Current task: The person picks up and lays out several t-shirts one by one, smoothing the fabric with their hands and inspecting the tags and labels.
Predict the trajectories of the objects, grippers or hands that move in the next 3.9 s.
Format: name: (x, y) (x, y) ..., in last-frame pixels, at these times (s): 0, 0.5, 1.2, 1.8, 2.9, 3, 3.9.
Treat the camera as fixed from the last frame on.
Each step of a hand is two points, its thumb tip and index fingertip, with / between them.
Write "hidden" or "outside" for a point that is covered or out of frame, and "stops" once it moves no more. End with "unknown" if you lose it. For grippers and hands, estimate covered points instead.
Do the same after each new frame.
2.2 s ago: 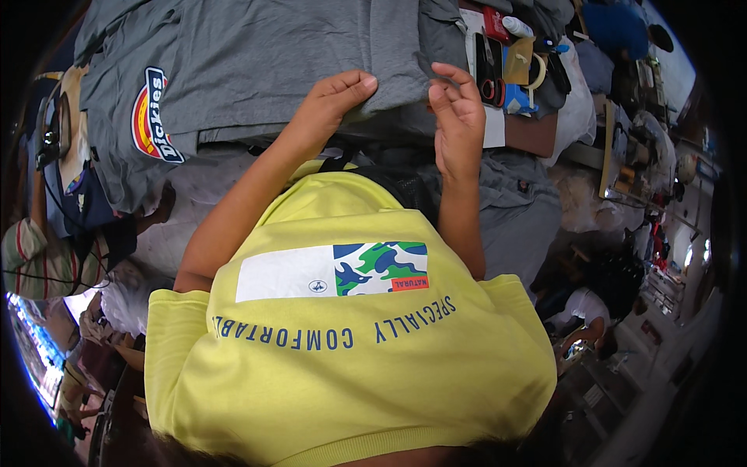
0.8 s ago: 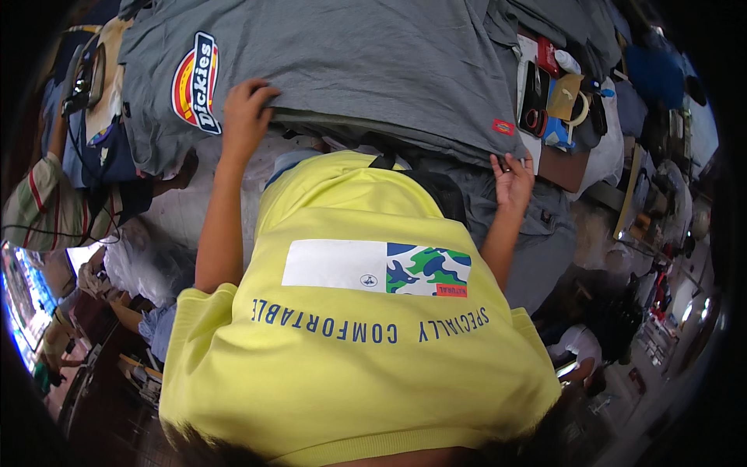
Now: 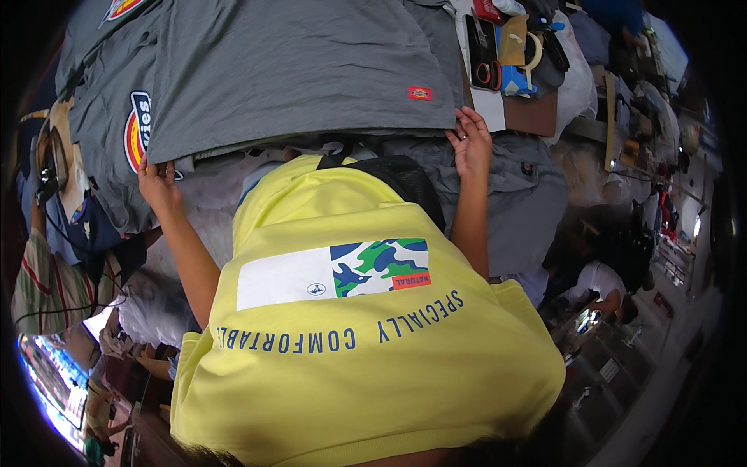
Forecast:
gray Dickies t-shirt: (309, 64) (322, 70) (243, 5) (281, 2) (296, 91) (296, 91) (297, 152)
left hand: (152, 158)/(146, 153) (161, 161)/(150, 145) (148, 120)/(145, 102) (128, 73)/(128, 74) (185, 114)/(180, 109) (207, 58)/(192, 55) (97, 193)/(122, 173)
right hand: (466, 119)/(465, 110) (509, 436)/(503, 466) (603, 207)/(536, 180) (471, 14)/(462, 11) (419, 63)/(417, 67) (404, 37)/(407, 43) (546, 131)/(507, 113)

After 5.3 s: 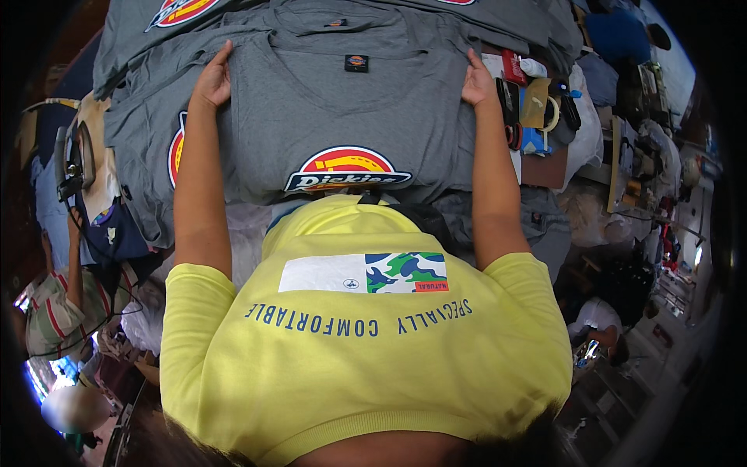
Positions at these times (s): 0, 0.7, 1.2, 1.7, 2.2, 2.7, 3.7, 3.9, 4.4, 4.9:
gray Dickies t-shirt: (348, 128) (384, 126) (393, 129) (401, 128) (401, 129) (390, 127) (314, 125) (307, 121) (313, 120) (325, 118)
left hand: (229, 44)/(248, 45) (426, 62)/(419, 69) outside/(456, 30) outside/(418, 22) (425, 19)/(425, 39) (345, 21)/(373, 45) (243, 191)/(233, 189) (262, 199)/(252, 196) (290, 225)/(287, 205) (308, 226)/(304, 216)
right hand: (468, 49)/(444, 53) (448, 116)/(441, 112) (414, 187)/(418, 176) (467, 201)/(473, 200) (462, 191)/(470, 189) (442, 209)/(450, 207) (306, 48)/(312, 38) (276, 9)/(267, 19) (361, 0)/(318, 11) (383, 10)/(345, 15)

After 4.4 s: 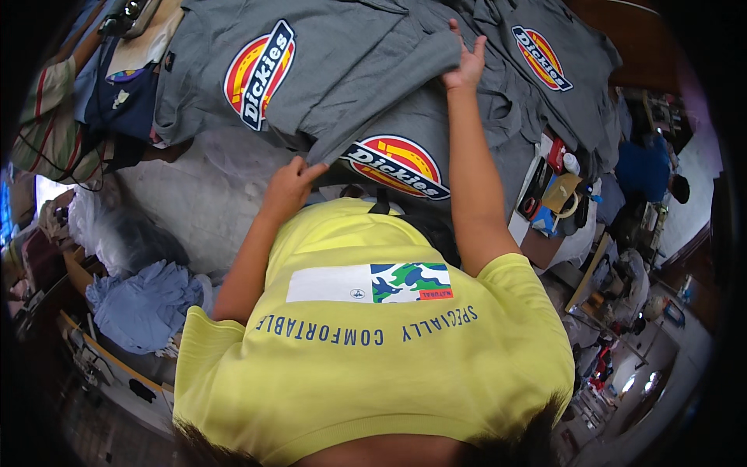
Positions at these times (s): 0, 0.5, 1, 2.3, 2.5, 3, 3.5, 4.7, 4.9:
gray Dickies t-shirt: (391, 105) (400, 110) (407, 110) (476, 174) (478, 162) (524, 229) (644, 108) (578, 93) (578, 93)
gray inside-out t-shirt: hidden hidden hidden (617, 179) (617, 179) (617, 179) (617, 179) (554, 197) (593, 283)
left hand: (311, 186)/(322, 165) (329, 195)/(331, 184) (322, 188)/(329, 172) outside unknown
right hand: (486, 38)/(450, 23) (492, 56)/(465, 41) (481, 46)/(451, 38) (590, 262)/(597, 250) (623, 271)/(652, 244) (625, 297)/(640, 273) (668, 159)/(675, 160) (601, 283)/(604, 252) (633, 328)/(642, 303)

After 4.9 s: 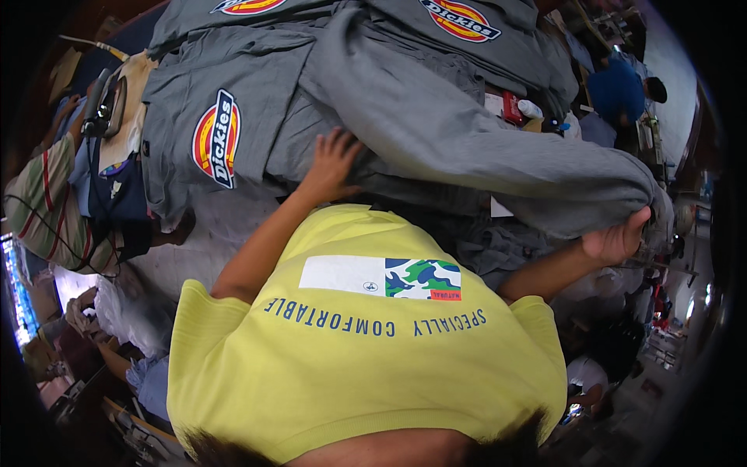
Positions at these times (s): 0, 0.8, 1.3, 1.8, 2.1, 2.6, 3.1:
gray inside-out t-shirt: (449, 134) (383, 177) (346, 124) (332, 129) (334, 117) (346, 116) (357, 104)
left hand: (358, 184)/(362, 141) (145, 103)/(153, 71) (227, 54)/(211, 43) (204, 118)/(194, 122) (204, 92)/(194, 93) (360, 164)/(363, 156) (318, 96)/(318, 90)
right hand: (649, 222)/(641, 186) (634, 220)/(624, 192) (491, 112)/(490, 107) (446, 133)/(456, 130) (453, 108)/(463, 106) (428, 188)/(440, 178) (396, 196)/(400, 189)

